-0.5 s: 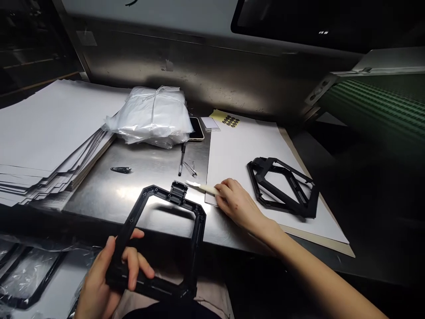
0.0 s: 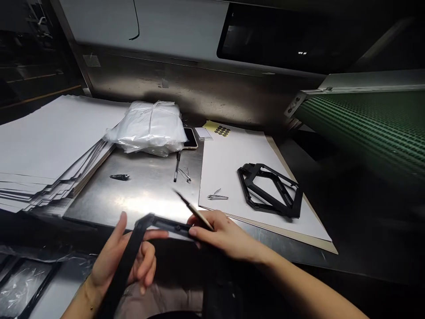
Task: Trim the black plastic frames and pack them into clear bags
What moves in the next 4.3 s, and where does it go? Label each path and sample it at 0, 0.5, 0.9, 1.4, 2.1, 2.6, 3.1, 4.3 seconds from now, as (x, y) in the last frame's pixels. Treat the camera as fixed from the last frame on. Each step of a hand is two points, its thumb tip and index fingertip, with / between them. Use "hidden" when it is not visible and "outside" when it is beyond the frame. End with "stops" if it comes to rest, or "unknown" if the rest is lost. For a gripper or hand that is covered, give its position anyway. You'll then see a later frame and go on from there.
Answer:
black octagonal plastic frame: (166, 266) (170, 263) (169, 261) (169, 261) (168, 257) (166, 253) stops
cream-handled craft knife: (196, 213) (219, 225) (215, 218) (226, 217) (215, 203) (216, 204) (218, 202) (208, 207)
left hand: (129, 222)/(165, 239) (134, 241)/(146, 252) (137, 239)/(149, 251) (139, 234)/(148, 245) (141, 228)/(149, 242) (142, 227)/(147, 244) stops
right hand: (190, 229)/(190, 231) (220, 228)/(204, 222) (215, 221)/(198, 212) (230, 223)/(207, 216) (210, 211)/(197, 210) (211, 212)/(199, 213) (220, 210)/(204, 215) (203, 216)/(203, 225)

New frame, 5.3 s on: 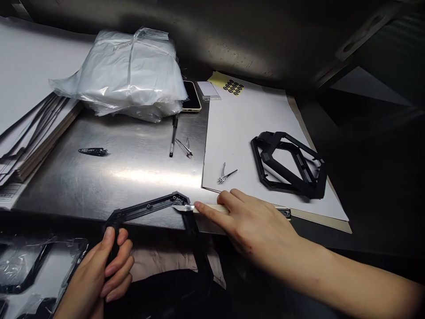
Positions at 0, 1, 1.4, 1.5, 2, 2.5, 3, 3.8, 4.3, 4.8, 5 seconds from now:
cream-handled craft knife: (231, 210) (223, 217) (229, 220) (229, 219) (228, 216) (227, 215) (227, 214) (221, 219) (228, 217) (229, 214) (228, 214)
right hand: (232, 216)/(197, 201) (213, 214)/(191, 202) (228, 225)/(197, 204) (227, 225)/(195, 204) (220, 221)/(193, 203) (220, 223)/(193, 204) (218, 221)/(193, 202) (218, 218)/(193, 205) (225, 225)/(196, 204) (212, 220)/(193, 204) (215, 220)/(193, 203)

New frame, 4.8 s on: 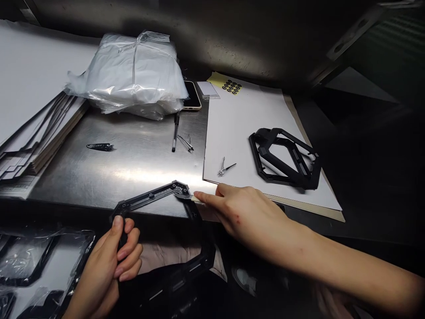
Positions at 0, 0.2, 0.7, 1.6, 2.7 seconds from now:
cream-handled craft knife: (229, 201) (228, 201) (223, 202) (224, 200) (220, 166)
right hand: (213, 207)/(195, 193) (216, 207)/(196, 193) (213, 201)/(194, 194) (217, 206)/(193, 189) (209, 169)/(199, 162)

